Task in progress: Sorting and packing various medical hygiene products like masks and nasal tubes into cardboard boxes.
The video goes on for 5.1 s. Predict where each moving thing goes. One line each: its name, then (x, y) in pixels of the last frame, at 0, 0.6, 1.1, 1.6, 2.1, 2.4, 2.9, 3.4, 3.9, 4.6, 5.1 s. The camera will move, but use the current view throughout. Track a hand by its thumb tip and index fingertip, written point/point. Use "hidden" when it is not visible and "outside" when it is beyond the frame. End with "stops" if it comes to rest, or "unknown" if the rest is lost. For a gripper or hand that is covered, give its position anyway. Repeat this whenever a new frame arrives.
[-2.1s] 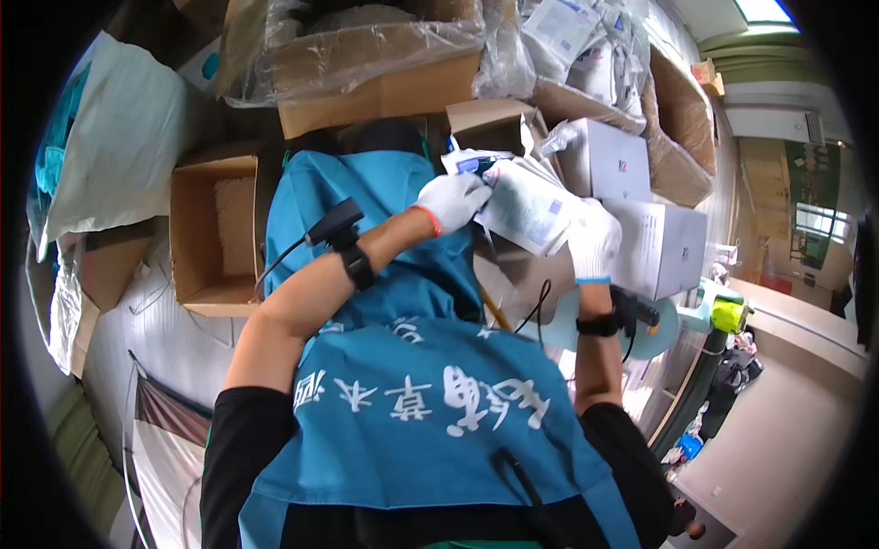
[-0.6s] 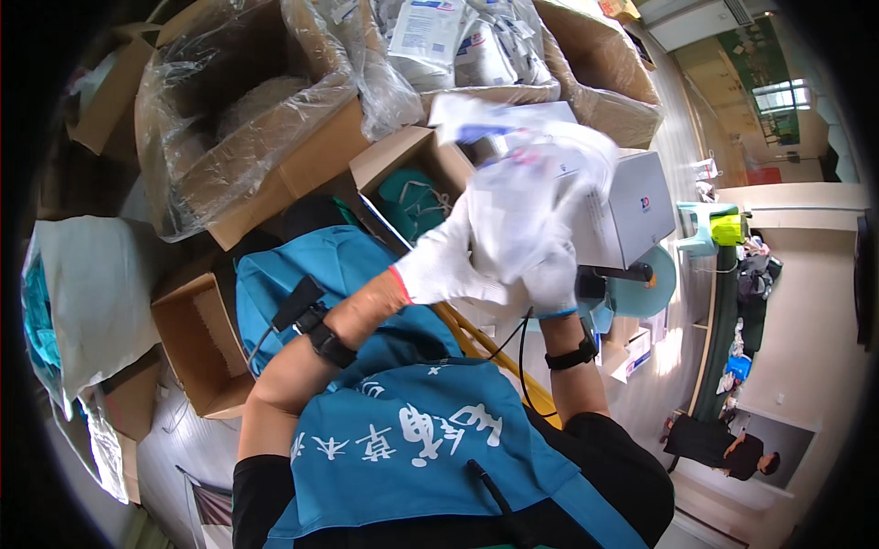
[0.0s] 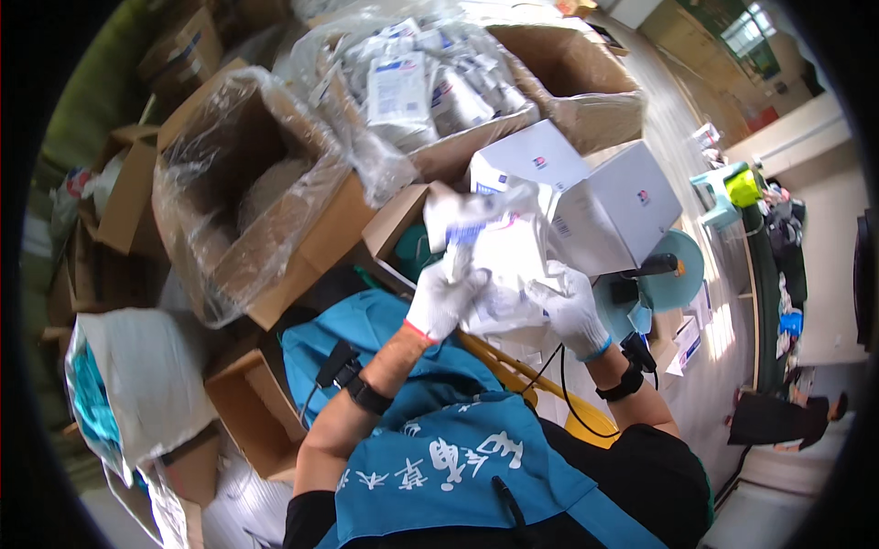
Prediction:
stack of white plastic pouches: (494, 254) (492, 364) (224, 208) (400, 83) (411, 107) (419, 112) (419, 114) stops
bunch of teal folded masks: (413, 247) (413, 247) (413, 247) (413, 247) (413, 247) (413, 247) (413, 247) (413, 247) (419, 253) (435, 238) (404, 214)
bundle of white elastic straps: (445, 252) (445, 252) (445, 252) (445, 252) (445, 252) (445, 252) (445, 252) (436, 263) (428, 273) (430, 266) (433, 257)
left hand: (483, 275)/(488, 261) (323, 275)/(321, 297) (325, 309)/(322, 325) (305, 321)/(304, 343) (309, 325)/(306, 345) (315, 321)/(312, 341) (306, 311)/(303, 334) (308, 310)/(305, 331) (306, 311)/(303, 332) (382, 264)/(363, 239) (369, 232)/(378, 234)
right hand: (529, 287)/(524, 274) (518, 386)/(521, 367) (344, 211)/(349, 208) (407, 113)/(403, 86) (396, 152)/(398, 148) (398, 161)/(402, 158) (423, 122)/(423, 100) (424, 275)/(436, 268) (431, 231)/(428, 224) (477, 240)/(469, 232) (519, 210)/(519, 203)

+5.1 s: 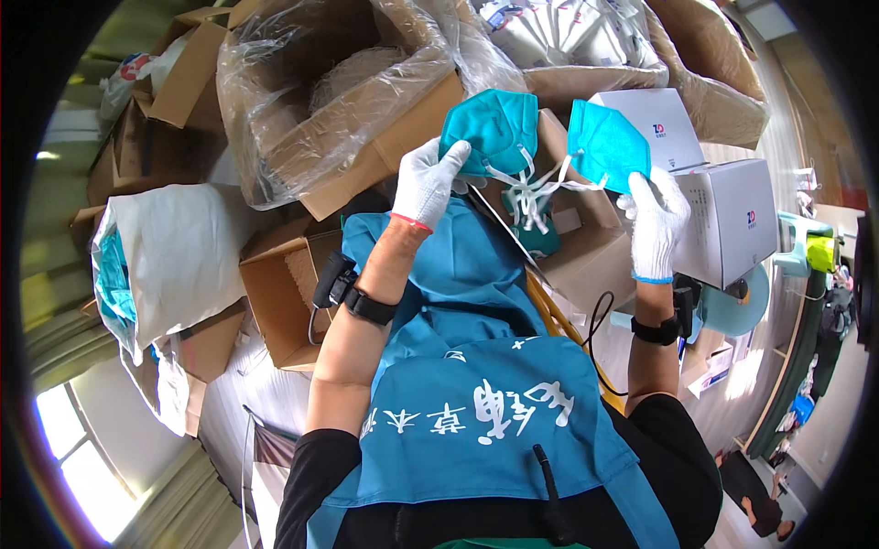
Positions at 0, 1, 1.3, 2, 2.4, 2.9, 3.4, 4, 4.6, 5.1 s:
bunch of teal folded masks: (515, 137) (541, 149) (493, 136) (430, 173) (386, 195) (324, 240) (345, 202) (362, 228) (259, 278) (125, 285)
bundle of white elastic straps: (530, 192) (530, 185) (480, 208) (428, 278) (444, 261) (437, 261) (414, 277) (392, 293) (482, 241) (482, 250)
left hand: (465, 144)/(474, 148) (502, 170)/(464, 132) (472, 137)/(472, 131) (405, 135)/(410, 147) (352, 175)/(353, 177) (358, 191)/(375, 211) (338, 193)/(348, 180) (327, 195)/(351, 198) (228, 269)/(245, 263) (112, 305)/(115, 317)
right hand: (636, 176)/(637, 168) (576, 163)/(577, 147) (527, 159)/(512, 170) (438, 205)/(443, 230) (458, 254)/(466, 279) (424, 218)/(418, 191) (408, 174)/(406, 165) (363, 269)/(377, 289) (493, 209)/(487, 214) (513, 209)/(500, 210)

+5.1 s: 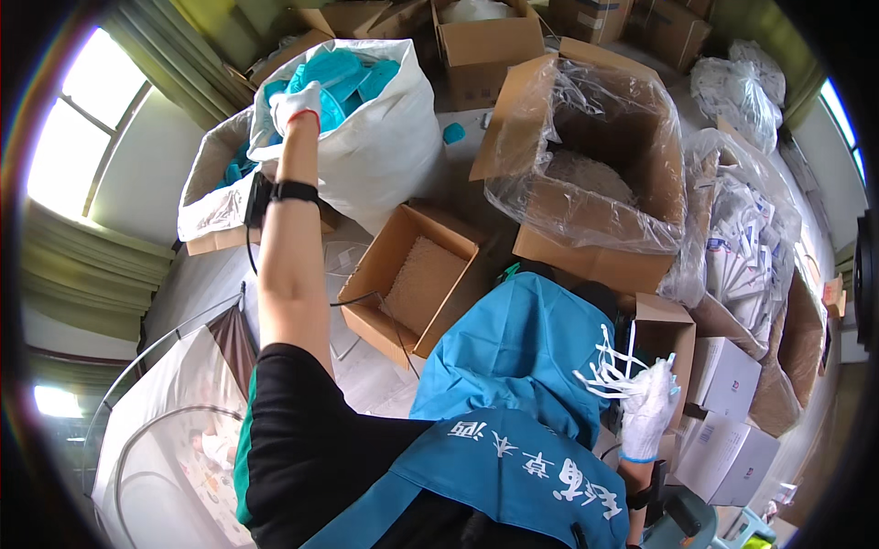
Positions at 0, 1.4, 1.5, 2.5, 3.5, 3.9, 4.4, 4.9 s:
bundle of white elastic straps: (618, 375) (665, 343) (665, 343) (653, 334) (623, 318) (611, 346) (594, 383) (571, 426)
left hand: (294, 94)/(278, 103) (623, 354)/(622, 353) (622, 352)/(619, 353) (628, 337)/(632, 351) (591, 296)/(579, 294) (574, 323)/(578, 319) (560, 402)/(562, 404) (468, 369)/(471, 368)
right hand: (666, 366)/(654, 360) (715, 309)/(706, 318) (716, 310)/(708, 318) (699, 308)/(697, 337) (688, 330)/(678, 335) (585, 319)/(587, 298) (580, 392)/(569, 418) (587, 436)/(577, 434)

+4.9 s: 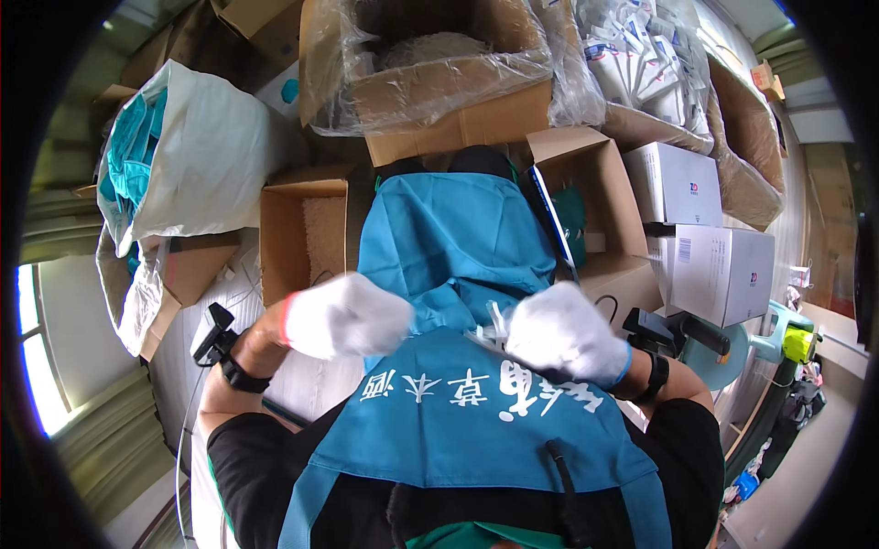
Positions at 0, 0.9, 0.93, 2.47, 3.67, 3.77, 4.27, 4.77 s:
bundle of white elastic straps: (494, 327) (518, 260) (517, 261) (548, 268) (416, 7) outside hidden hidden
bunch of teal folded masks: (570, 222) (570, 222) (570, 222) (570, 222) (570, 222) (570, 222) (565, 227) (556, 208)
left hand: (358, 317)/(367, 313) (521, 235)/(520, 219) (520, 236)/(521, 214) (231, 255)/(247, 254) (432, 46)/(417, 20) (413, 25)/outside (401, 115)/(393, 97) (426, 153)/(419, 143)
right hand: (518, 330)/(508, 331) (514, 229)/(500, 206) (512, 233)/(501, 204) (602, 189)/(589, 209) (602, 238)/(588, 236) (621, 221)/(611, 222) (570, 246)/(580, 238) (568, 211)/(578, 203)

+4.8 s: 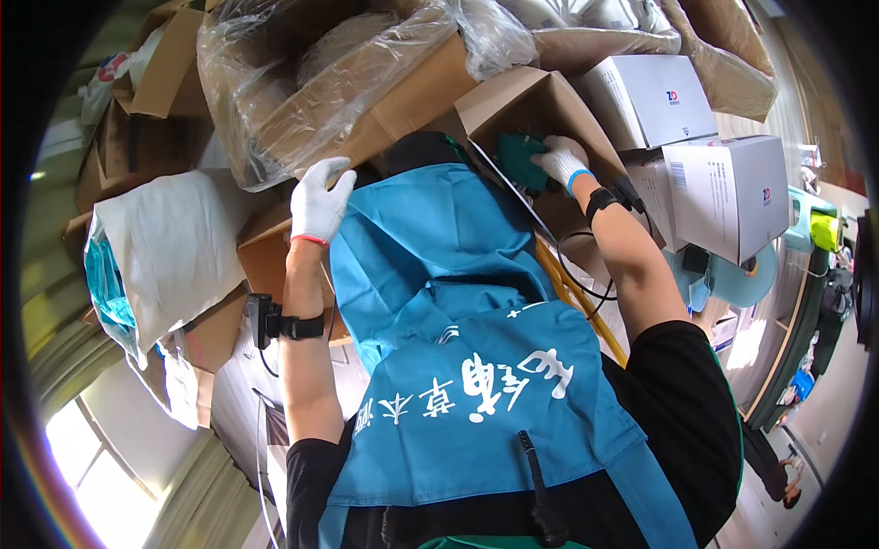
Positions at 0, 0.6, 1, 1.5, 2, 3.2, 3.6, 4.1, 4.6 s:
bunch of teal folded masks: (522, 159) (522, 149) (485, 195) (435, 121) (394, 127) (381, 124) (372, 180) (345, 195) (357, 174)
bundle of white elastic straps: hidden (492, 199) (471, 249) (409, 159) hidden (404, 215) (393, 280) (366, 268) (347, 261)
left hand: (349, 173)/(342, 163) (448, 145)/(436, 124) (454, 184)/(451, 140) (343, 151)/(334, 132) (352, 160)/(351, 144) (356, 159)/(355, 144) (324, 166)/(343, 171) (314, 187)/(322, 197) (352, 173)/(353, 187)
right hand: (536, 159)/(546, 146) (565, 153)/(559, 137) (527, 190)/(521, 175) (549, 149)/(527, 121) (464, 153)/(449, 142) (404, 183)/(403, 160) (363, 243)/(369, 255) (387, 263)/(402, 292) (361, 276)/(364, 269)

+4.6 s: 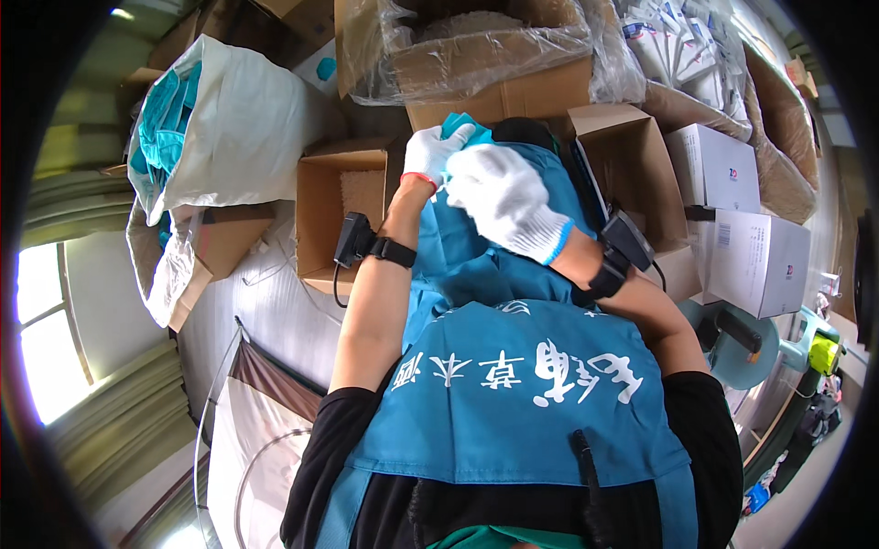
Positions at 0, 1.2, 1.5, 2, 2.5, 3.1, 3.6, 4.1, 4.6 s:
bunch of teal folded masks: (464, 132) (470, 173) (484, 125) (423, 151) (442, 187) (446, 162) (457, 169) (441, 189) (385, 194)
bundle of white elastic straps: (450, 185) (488, 237) (500, 181) (431, 215) (446, 237) (451, 167) (449, 231) (509, 266) (525, 251)
left hand: (467, 126)/(456, 141) (484, 144)/(479, 168) (451, 135)/(462, 129) (391, 140)/(407, 144) (408, 157)/(420, 176) (426, 155)/(431, 174) (430, 158)/(430, 178) (420, 151)/(424, 171) (362, 200)/(364, 201)
right hand: (458, 205)/(462, 199) (496, 159)/(489, 149) (517, 131)/(522, 135) (423, 197)/(431, 214) (443, 229)/(449, 250) (428, 218)/(435, 208) (440, 176)/(439, 199) (505, 195)/(511, 222) (515, 208)/(524, 230)

